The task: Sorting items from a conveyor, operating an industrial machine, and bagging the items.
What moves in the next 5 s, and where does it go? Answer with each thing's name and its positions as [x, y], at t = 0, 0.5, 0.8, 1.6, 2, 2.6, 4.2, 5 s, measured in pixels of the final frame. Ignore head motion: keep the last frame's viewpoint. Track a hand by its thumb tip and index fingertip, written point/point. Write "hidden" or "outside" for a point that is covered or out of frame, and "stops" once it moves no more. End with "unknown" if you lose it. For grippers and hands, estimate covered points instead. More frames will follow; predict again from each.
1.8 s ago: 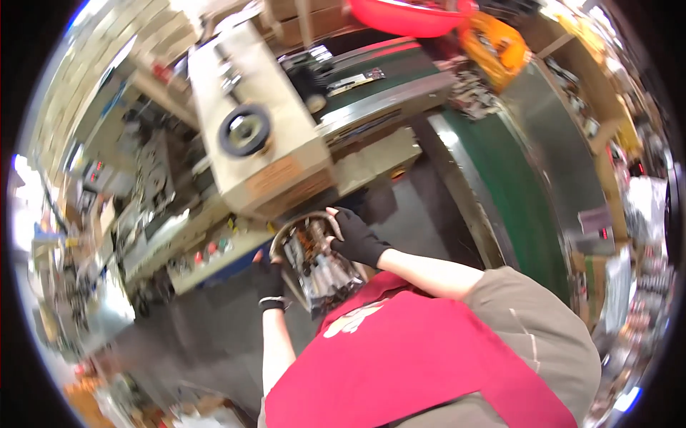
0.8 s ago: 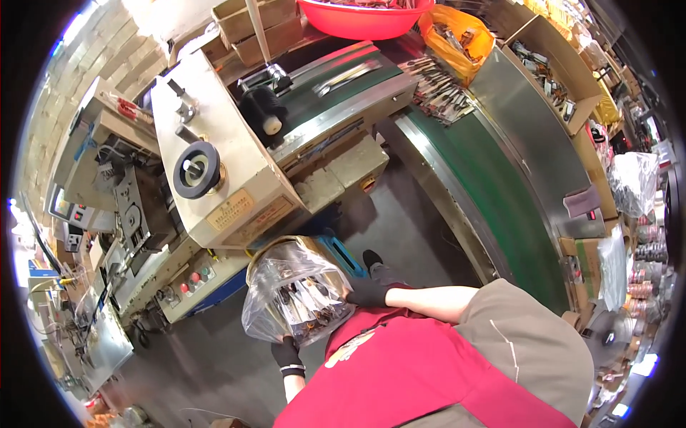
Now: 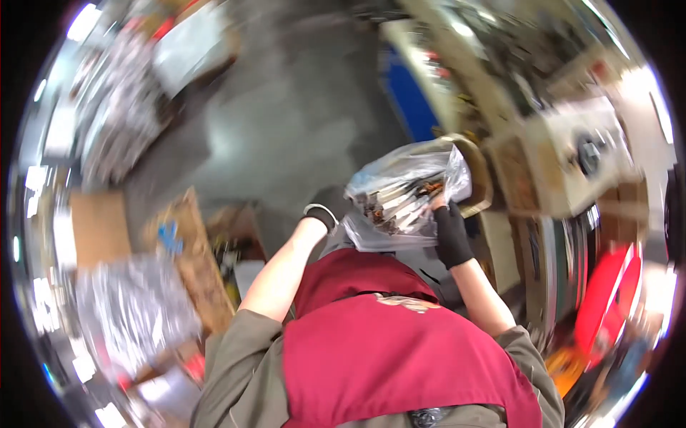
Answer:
small clear bag of packaged items: [407, 198] [209, 309] [190, 313] [219, 309] [209, 308] [200, 304] [255, 369] [255, 369]
large filled plastic sack: [134, 310] [134, 310] [134, 310] [134, 310] [134, 310] [134, 310] [129, 339] [89, 227]
blue tape dispenser: [169, 238] [169, 238] [169, 238] [169, 238] [193, 226] [189, 320] [196, 251] [196, 251]
left hand: [352, 197]/[347, 197] [199, 347]/[209, 349] [198, 352]/[202, 352] [229, 322]/[221, 314] [216, 313]/[208, 305] [219, 300]/[217, 300] outside [75, 275]/[76, 279]
right hand: [439, 201]/[430, 206] [200, 276]/[216, 278] [178, 282]/[184, 276] [169, 251]/[167, 252] [194, 228]/[193, 222] [188, 316]/[184, 313] [101, 290]/[102, 289] [101, 189]/[107, 193]

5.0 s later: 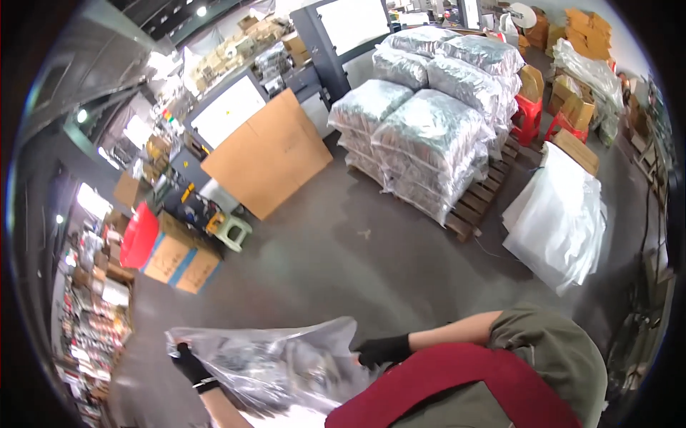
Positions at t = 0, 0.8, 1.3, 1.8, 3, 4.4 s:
large filled plastic sack: [273, 369] [257, 171] [272, 160] [276, 165] hidden hidden
large empty translucent plastic bag: [557, 219] [557, 219] [557, 219] [557, 219] [557, 219] [558, 335]
left hand: [173, 343]/[170, 340] [217, 205]/[218, 204] [251, 196]/[253, 197] [258, 190]/[265, 185] [497, 269]/[497, 268] [553, 372]/[550, 372]
right hand: [356, 362]/[355, 361] [286, 138]/[287, 143] [277, 135]/[277, 137] [344, 209]/[346, 212] [370, 276]/[368, 274] [559, 379]/[557, 377]

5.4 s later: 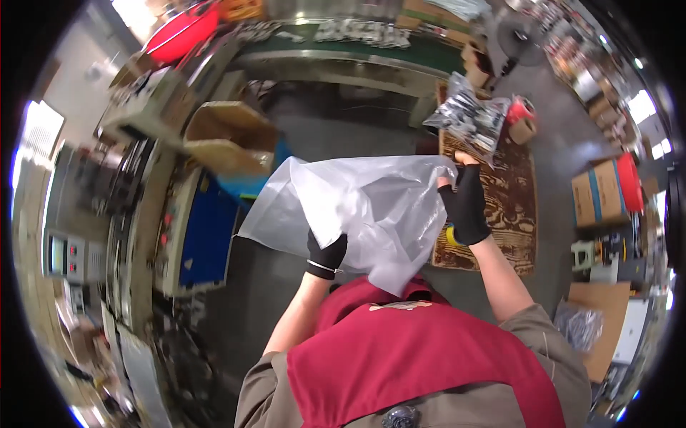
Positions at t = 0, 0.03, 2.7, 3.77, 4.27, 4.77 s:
small clear bag of packaged items: [469, 118] [469, 118] [469, 118] [568, 208] [583, 327] [488, 236]
large empty translucent plastic bag: [354, 214] [359, 206] [396, 91] [540, 25] [560, 198] [507, 167]
left hand: [342, 230]/[336, 213] [351, 220]/[348, 203] [364, 32]/[370, 43] [534, 22]/[545, 30] [503, 129]/[514, 142] [488, 156]/[484, 156]
right hand: [441, 175]/[455, 156] [440, 170]/[455, 145] [462, 150]/[460, 153] [568, 217]/[565, 223] [556, 256]/[573, 269] [461, 181]/[470, 199]

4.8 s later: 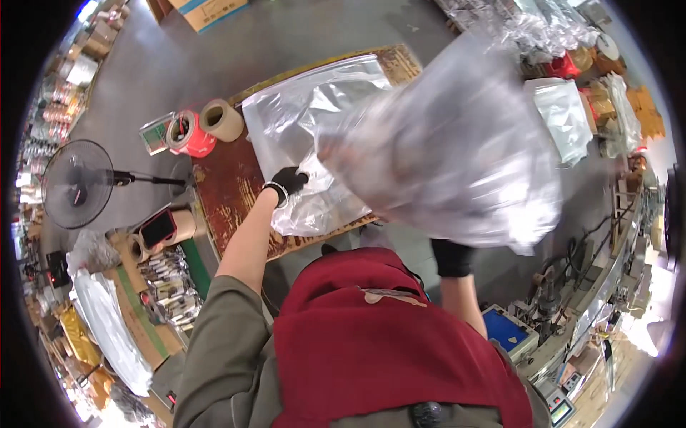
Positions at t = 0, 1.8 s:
small clear bag of packaged items: [450, 150] [341, 186]
large empty translucent plastic bag: [305, 139] [280, 133]
left hand: [309, 174]/[304, 177] [298, 218]/[289, 212]
right hand: [438, 222]/[452, 202] [366, 212]/[365, 184]

